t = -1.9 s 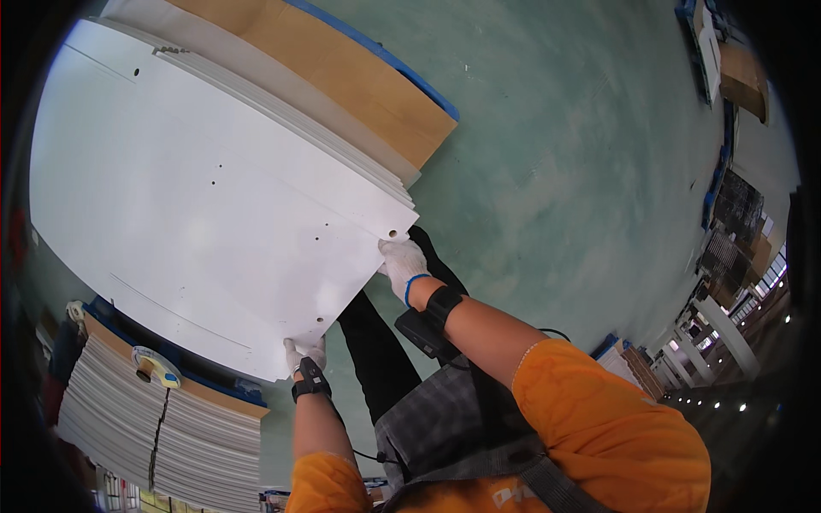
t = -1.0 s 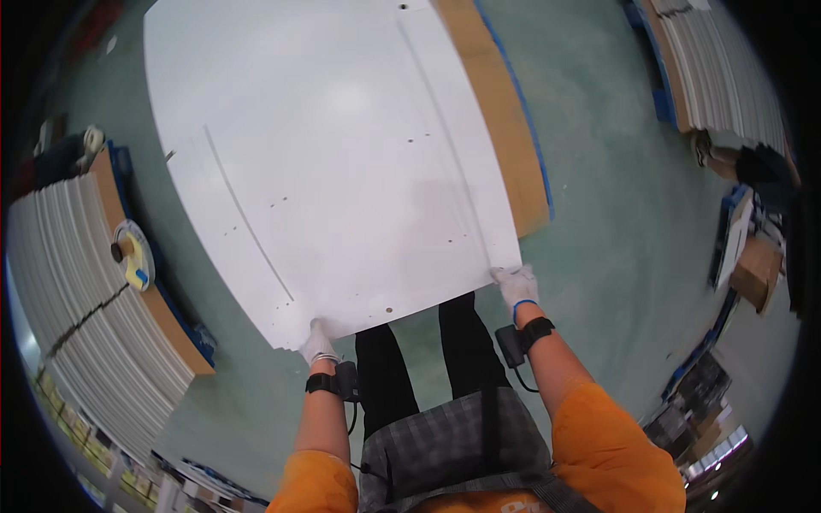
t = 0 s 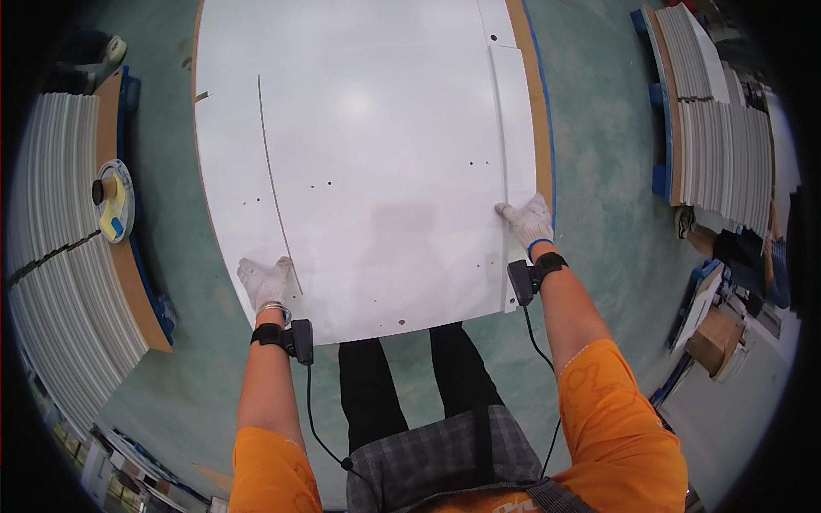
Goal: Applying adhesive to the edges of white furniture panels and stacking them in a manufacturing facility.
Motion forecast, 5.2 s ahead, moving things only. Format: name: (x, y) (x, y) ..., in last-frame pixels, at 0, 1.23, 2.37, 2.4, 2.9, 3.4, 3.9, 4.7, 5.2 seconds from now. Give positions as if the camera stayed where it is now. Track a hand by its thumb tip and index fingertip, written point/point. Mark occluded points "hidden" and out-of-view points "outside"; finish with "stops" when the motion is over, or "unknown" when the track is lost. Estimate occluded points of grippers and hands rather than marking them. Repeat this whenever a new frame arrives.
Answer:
left hand: (285, 261)/(240, 261) (280, 259)/(244, 263) (386, 246)/(334, 226) (394, 246)/(343, 227) (414, 248)/(367, 258) (392, 250)/(336, 224) (415, 259)/(351, 240) (429, 261)/(368, 241) (414, 286)/(377, 271)
right hand: (500, 208)/(533, 198) (498, 206)/(531, 201) (503, 294)/(477, 290) (503, 294)/(478, 291) (494, 292)/(471, 288) (499, 288)/(480, 289) (505, 228)/(498, 230) (517, 225)/(509, 231) (545, 321)/(541, 326)

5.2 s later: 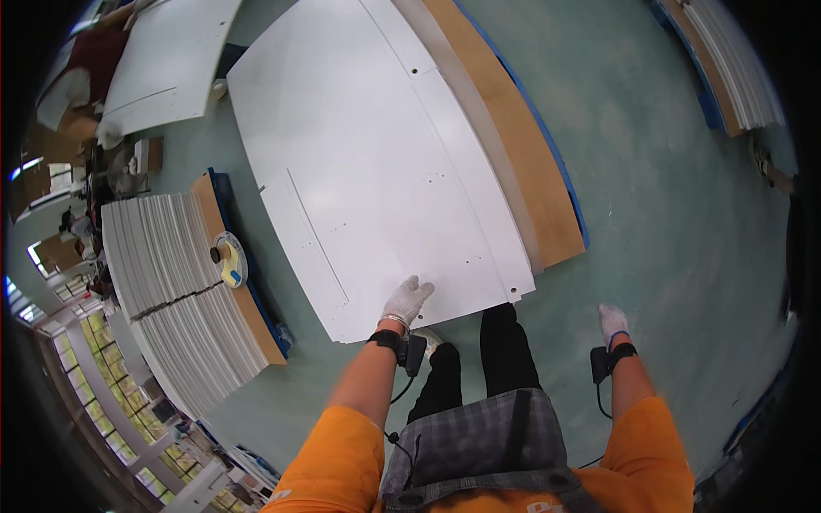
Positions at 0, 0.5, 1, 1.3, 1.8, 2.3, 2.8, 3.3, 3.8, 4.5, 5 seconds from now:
left hand: (438, 285)/(419, 278) (369, 389)/(369, 377) (361, 484)/(369, 481) (354, 475)/(361, 471) (324, 484)/(331, 482) (255, 464)/(261, 461) (200, 417)/(197, 410) (188, 391)/(182, 378) (175, 379)/(169, 372) (159, 348)/(152, 336) (157, 343)/(151, 333)
right hand: (605, 308)/(605, 315) (540, 317)/(545, 325) (372, 353)/(376, 349) (314, 331)/(316, 328) (203, 389)/(206, 379) (198, 386)/(189, 374) (197, 391)/(187, 378) (198, 395)/(191, 381) (204, 394)/(195, 383) (201, 398)/(196, 389) (195, 401)/(192, 391)

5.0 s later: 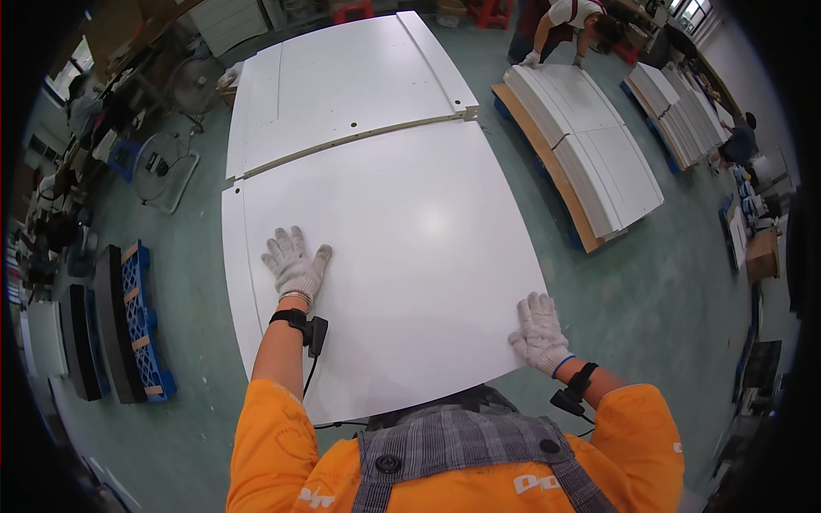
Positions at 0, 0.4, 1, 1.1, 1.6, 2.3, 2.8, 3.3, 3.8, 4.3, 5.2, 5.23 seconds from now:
right hand: (514, 337)/(522, 304) (359, 235)/(360, 201) (379, 163)/(389, 138) (394, 157)/(406, 132) (480, 135)/(491, 135) (501, 222)/(519, 196) (523, 301)/(541, 266) (514, 289)/(526, 264) (524, 279)/(535, 263) (543, 278)/(557, 275) (534, 276)/(545, 281) (534, 276)/(544, 283)

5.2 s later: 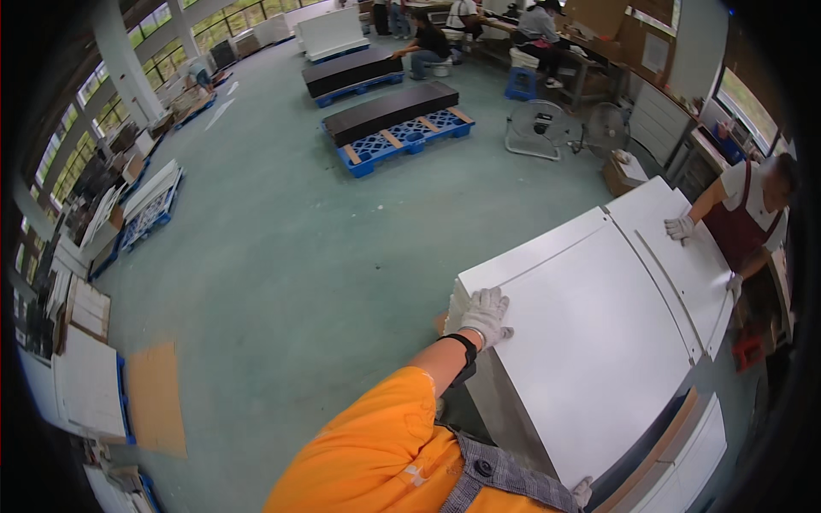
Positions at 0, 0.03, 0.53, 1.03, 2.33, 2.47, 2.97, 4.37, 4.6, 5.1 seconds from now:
right hand: (588, 472)/(582, 484) (586, 473)/(578, 485) (573, 489)/(564, 493) (575, 489)/(569, 491) (574, 491)/(559, 489) (568, 495)/(553, 492) (579, 491)/(564, 487) (544, 497)/(560, 488) (578, 487)/(568, 485) (586, 450)/(610, 440)

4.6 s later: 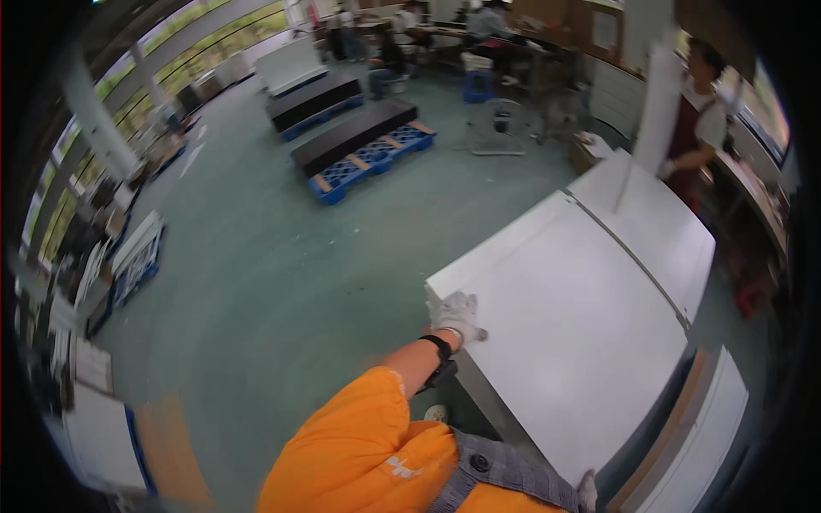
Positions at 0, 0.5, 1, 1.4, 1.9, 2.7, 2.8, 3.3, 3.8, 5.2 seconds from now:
left hand: (487, 335)/(473, 296) (500, 337)/(490, 307) (504, 353)/(495, 322) (505, 358)/(495, 325) (507, 360)/(497, 326) (521, 383)/(520, 347) (524, 383)/(523, 347) (529, 383)/(531, 346) (526, 382)/(533, 349) unknown
right hand: (594, 471)/(584, 471) (597, 433)/(620, 419) (590, 422)/(616, 404) (590, 418)/(615, 401) (592, 423)/(616, 406) (585, 436)/(608, 418) (585, 437)/(608, 419) unknown

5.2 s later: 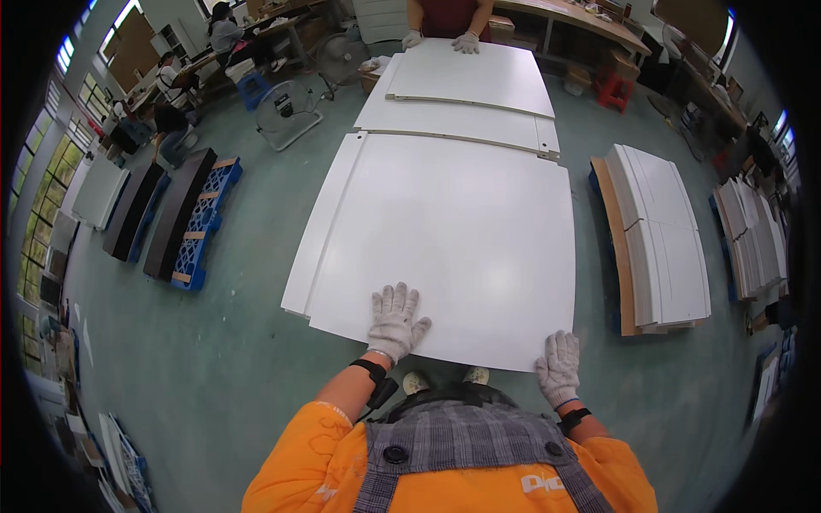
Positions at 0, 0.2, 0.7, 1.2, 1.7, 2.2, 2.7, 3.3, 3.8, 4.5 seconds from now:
white furniture panel: (452, 241) (451, 238) (453, 241) (455, 243) (467, 256) (458, 257) (452, 256) (456, 250) (474, 246) (387, 130)
right hand: (539, 362)/(552, 336) (549, 364)/(563, 342) (580, 344)/(562, 351) (561, 336)/(560, 346) (581, 341)/(566, 351) (579, 345)/(560, 353) (579, 335)/(566, 337) (572, 323)/(561, 332) (617, 311)/(593, 309) outside/(348, 3)

